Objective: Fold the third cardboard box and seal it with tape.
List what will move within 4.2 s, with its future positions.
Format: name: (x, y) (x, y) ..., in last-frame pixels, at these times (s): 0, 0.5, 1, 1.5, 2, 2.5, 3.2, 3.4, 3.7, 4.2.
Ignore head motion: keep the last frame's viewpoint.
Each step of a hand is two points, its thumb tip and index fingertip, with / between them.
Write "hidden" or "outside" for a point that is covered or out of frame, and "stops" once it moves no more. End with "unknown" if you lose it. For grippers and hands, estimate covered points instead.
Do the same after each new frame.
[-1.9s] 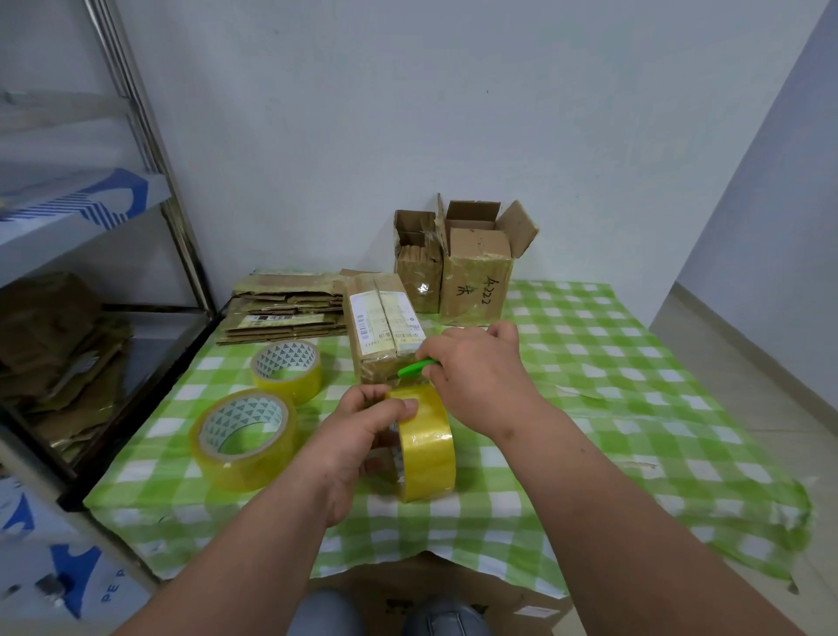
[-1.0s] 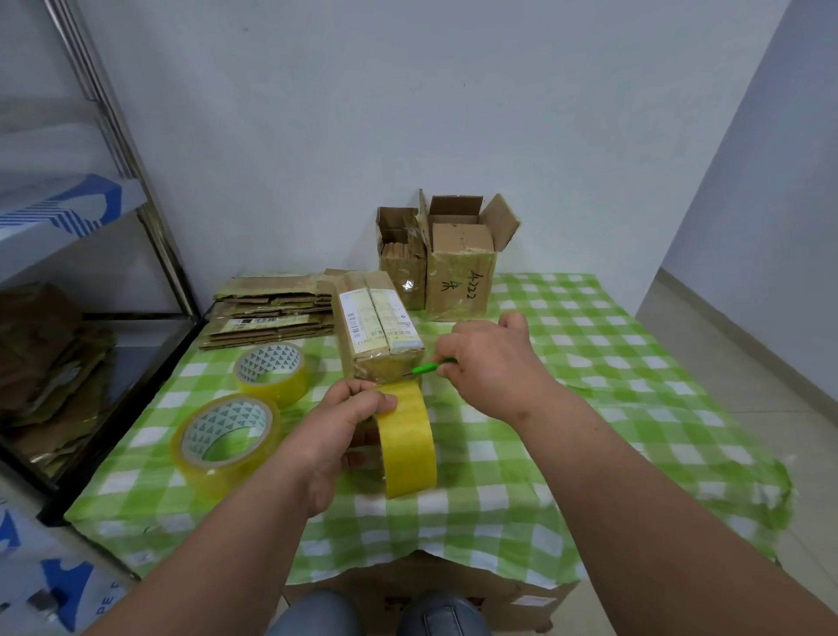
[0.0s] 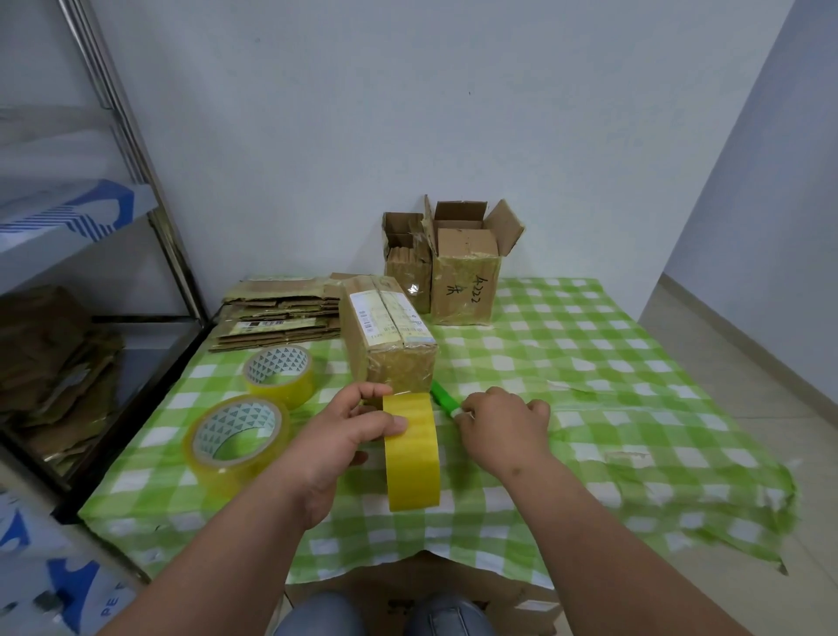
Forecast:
yellow tape roll: (411, 450) (412, 456) (401, 455) (398, 454) (417, 462) (404, 415) (474, 376) (502, 361) (498, 352) (497, 364)
left hand: (404, 425)/(400, 391) (408, 439)/(406, 396) (401, 434)/(372, 394) (396, 447)/(381, 386) (394, 395)/(382, 406) (359, 353)/(351, 374) (326, 333)/(324, 341) (324, 335)/(320, 343) (311, 353)/(310, 355) (304, 372)/(302, 376)
right hand: (462, 404)/(461, 414) (416, 382)/(412, 399) (410, 384)/(410, 394) (402, 387)/(398, 400) (402, 382)/(391, 390) (422, 416)/(417, 425) (476, 346)/(485, 361) (476, 320)/(500, 342) (460, 308)/(500, 323) (448, 331)/(489, 330)

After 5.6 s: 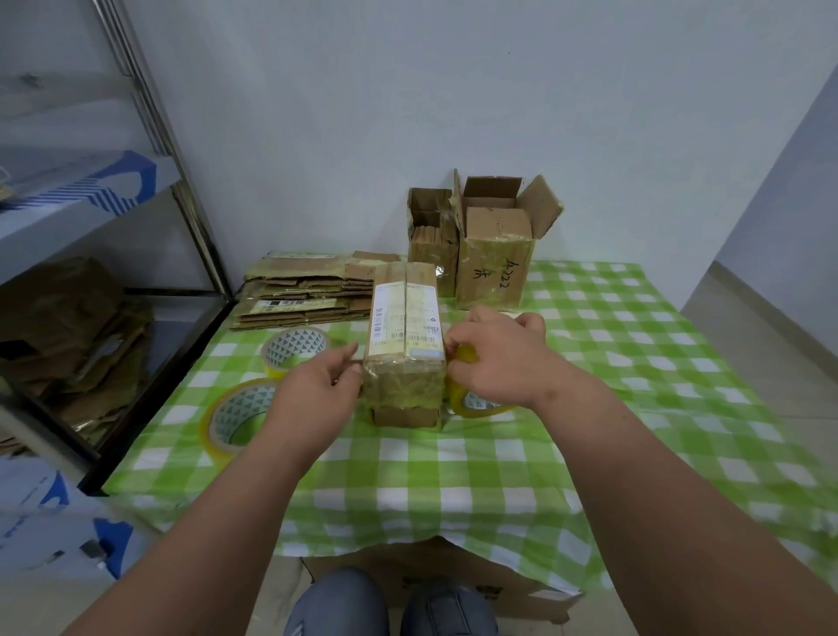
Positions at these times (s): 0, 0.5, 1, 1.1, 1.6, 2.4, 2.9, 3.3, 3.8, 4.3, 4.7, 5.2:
yellow tape roll: (477, 387) (481, 389) (477, 387) (476, 387) (463, 385) (457, 388) (466, 391) (437, 434) (397, 431) (389, 433) (398, 442) (404, 441)
cardboard box with white label: (406, 341) (411, 345) (408, 347) (407, 346) (403, 351) (398, 353) (404, 352) (416, 364) (439, 348) (425, 345) (425, 351) (418, 353)
left hand: (356, 364)/(363, 341) (362, 362)/(385, 338) (383, 364)/(385, 330) (383, 364)/(383, 334) (397, 355)/(382, 340) (380, 360)/(374, 335) (349, 349)/(353, 322) (407, 370)/(352, 332) (380, 353)/(362, 319) (368, 324)/(359, 302) (376, 349)/(365, 315) (382, 376)/(362, 317)
right hand: (446, 357)/(444, 358) (447, 357)/(446, 348) (442, 361)/(450, 352) (437, 357)/(450, 354) (420, 357)/(454, 369) (431, 357)/(440, 357) (430, 381)/(441, 334) (427, 415)/(421, 366) (394, 409)/(400, 383) (392, 418)/(383, 429) (407, 429)/(401, 447) (456, 402)/(452, 382)

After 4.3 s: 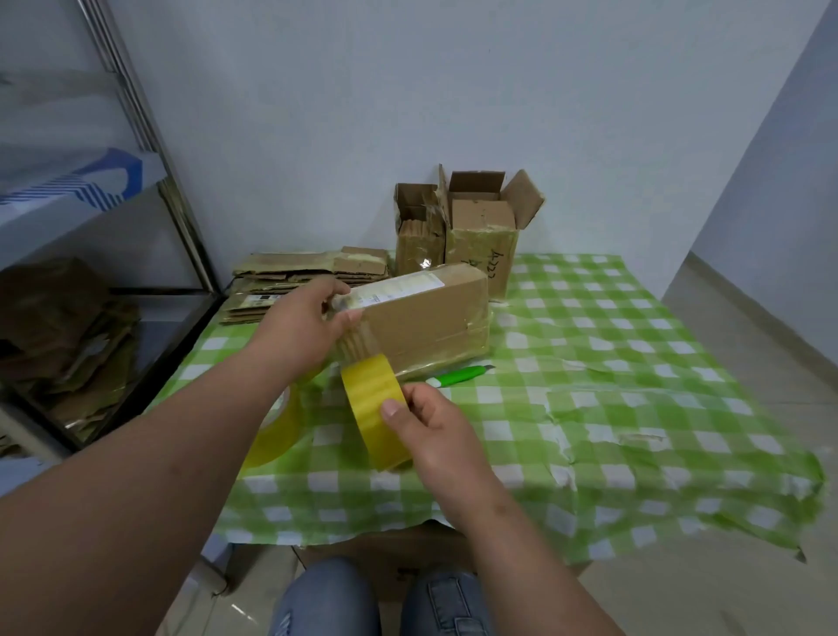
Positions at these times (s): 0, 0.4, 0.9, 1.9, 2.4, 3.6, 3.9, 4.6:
yellow tape roll: (380, 412) (389, 420) (395, 423) stops
green utility knife: (460, 376) (460, 376) (456, 373) (490, 378) (461, 359) (384, 349) (422, 353) (500, 388)
left hand: (358, 311)/(348, 291) (366, 335)/(354, 303) (372, 360)/(351, 304) (366, 365)/(345, 309) stops
right hand: (383, 397)/(374, 408) (397, 407)/(391, 425) (445, 386)/(441, 368) (500, 392)/(503, 386) (459, 364)/(458, 360) (394, 341)/(389, 346) (432, 347)/(422, 350) (387, 356)/(383, 375)

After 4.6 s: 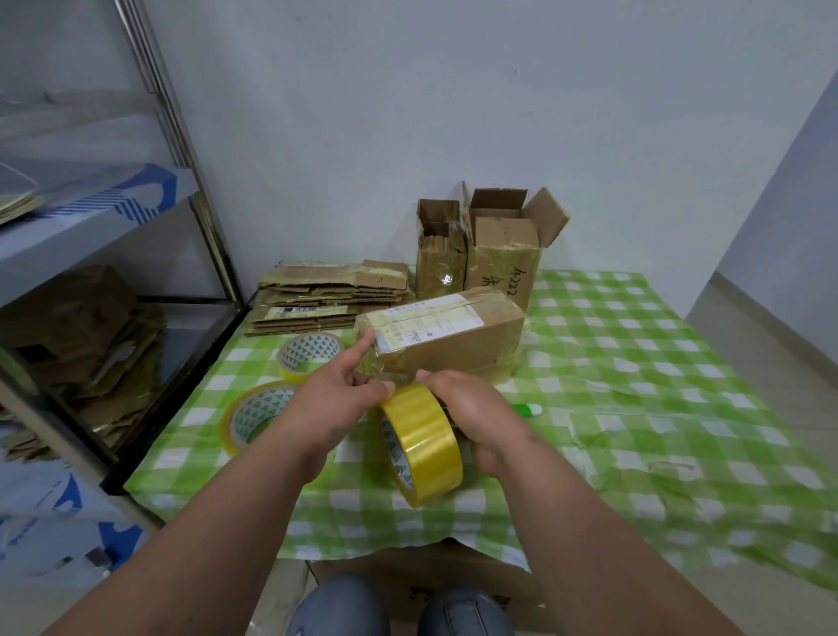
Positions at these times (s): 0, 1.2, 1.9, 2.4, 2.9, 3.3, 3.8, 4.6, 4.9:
yellow tape roll: (420, 445) (418, 438) (510, 375) (522, 385) (522, 456) (513, 441) (506, 470) (474, 473) (484, 466)
cardboard box with white label: (441, 341) (441, 341) (431, 346) (436, 342) (428, 362) (428, 345) (435, 355) stops
left hand: (393, 384)/(373, 324) (388, 369)/(380, 339) (376, 364)/(374, 328) (382, 348)/(366, 335) (363, 323)/(347, 294) (490, 378)/(438, 319) (412, 371)/(425, 341) (428, 385)/(432, 346) (426, 379)/(436, 359)
right hand: (412, 373)/(406, 392) (434, 382)/(440, 385) (517, 323)/(527, 322) (517, 320)/(533, 331) (505, 383)/(516, 384) (502, 375)/(513, 375) (483, 396)/(495, 401) (466, 394)/(467, 405) (473, 384)/(473, 396)

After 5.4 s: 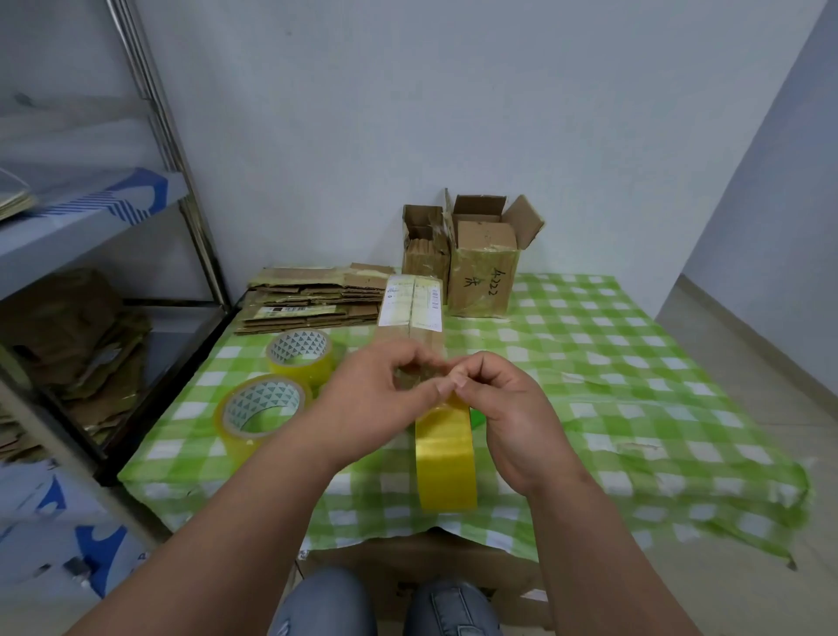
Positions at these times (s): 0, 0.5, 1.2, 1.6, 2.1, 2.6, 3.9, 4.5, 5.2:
yellow tape roll: (445, 455) (446, 464) (459, 402) (511, 378) (529, 380) (525, 390) (464, 390) hidden hidden
left hand: (450, 381)/(451, 367) (416, 375)/(402, 395) (332, 330)/(324, 340) (337, 323)/(333, 333) (329, 341)/(328, 344) (335, 357)/(332, 364) (368, 372)/(380, 356) (387, 366)/(376, 372) (386, 391)/(379, 381)
right hand: (444, 377)/(448, 387) (426, 379)/(419, 371) (497, 374)/(492, 389) (500, 331)/(511, 358) (481, 328)/(511, 355) (481, 341)/(513, 350) (449, 371)/(447, 376) (436, 365)/(453, 380) (434, 371)/(461, 390)

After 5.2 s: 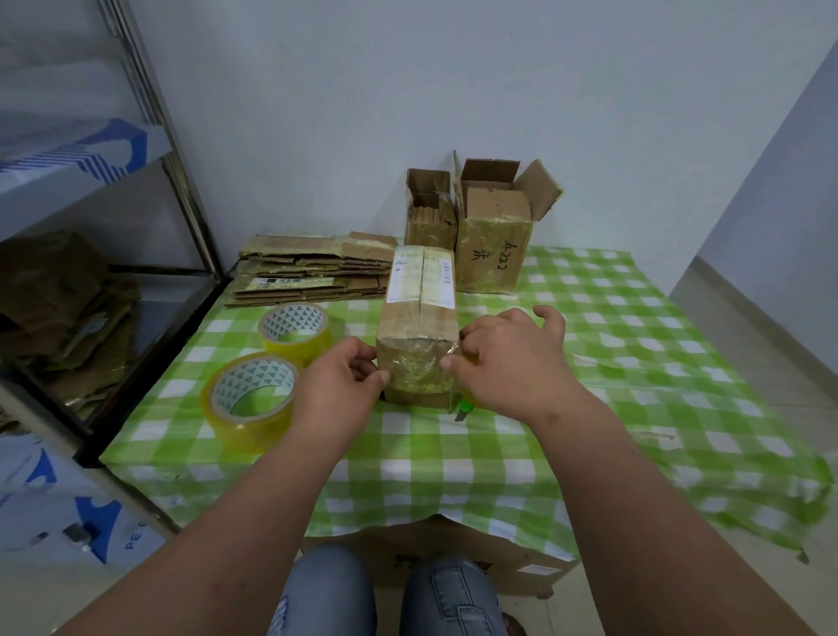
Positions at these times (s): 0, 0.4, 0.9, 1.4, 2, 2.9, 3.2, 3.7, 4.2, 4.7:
yellow tape roll: hidden hidden hidden hidden (480, 366) (402, 394) (408, 393) (401, 406) (404, 411) (405, 412)
green utility knife: (466, 405) (466, 405) (466, 405) (466, 405) (466, 405) (466, 405) (466, 405) (466, 405) (466, 405) (473, 384)
cardboard box with white label: (418, 325) (417, 323) (420, 323) (418, 323) (423, 325) (440, 313) (445, 313) (437, 306) stops
left hand: (387, 373)/(380, 362) (385, 319)/(377, 303) (390, 345)/(388, 310) (406, 341)/(393, 313) (369, 325)/(382, 298) (382, 318)/(370, 272) (387, 310)/(383, 268) (381, 308)/(367, 282) (388, 335)/(371, 282) (374, 340)/(363, 286)
right hand: (440, 353)/(468, 374) (434, 337)/(462, 375) (438, 339)/(464, 374) (441, 337)/(454, 361) (448, 373)/(468, 326) (401, 384)/(401, 346) (416, 391)/(409, 357) (411, 400)/(400, 370) (418, 417)/(410, 391) (479, 402)/(452, 370)

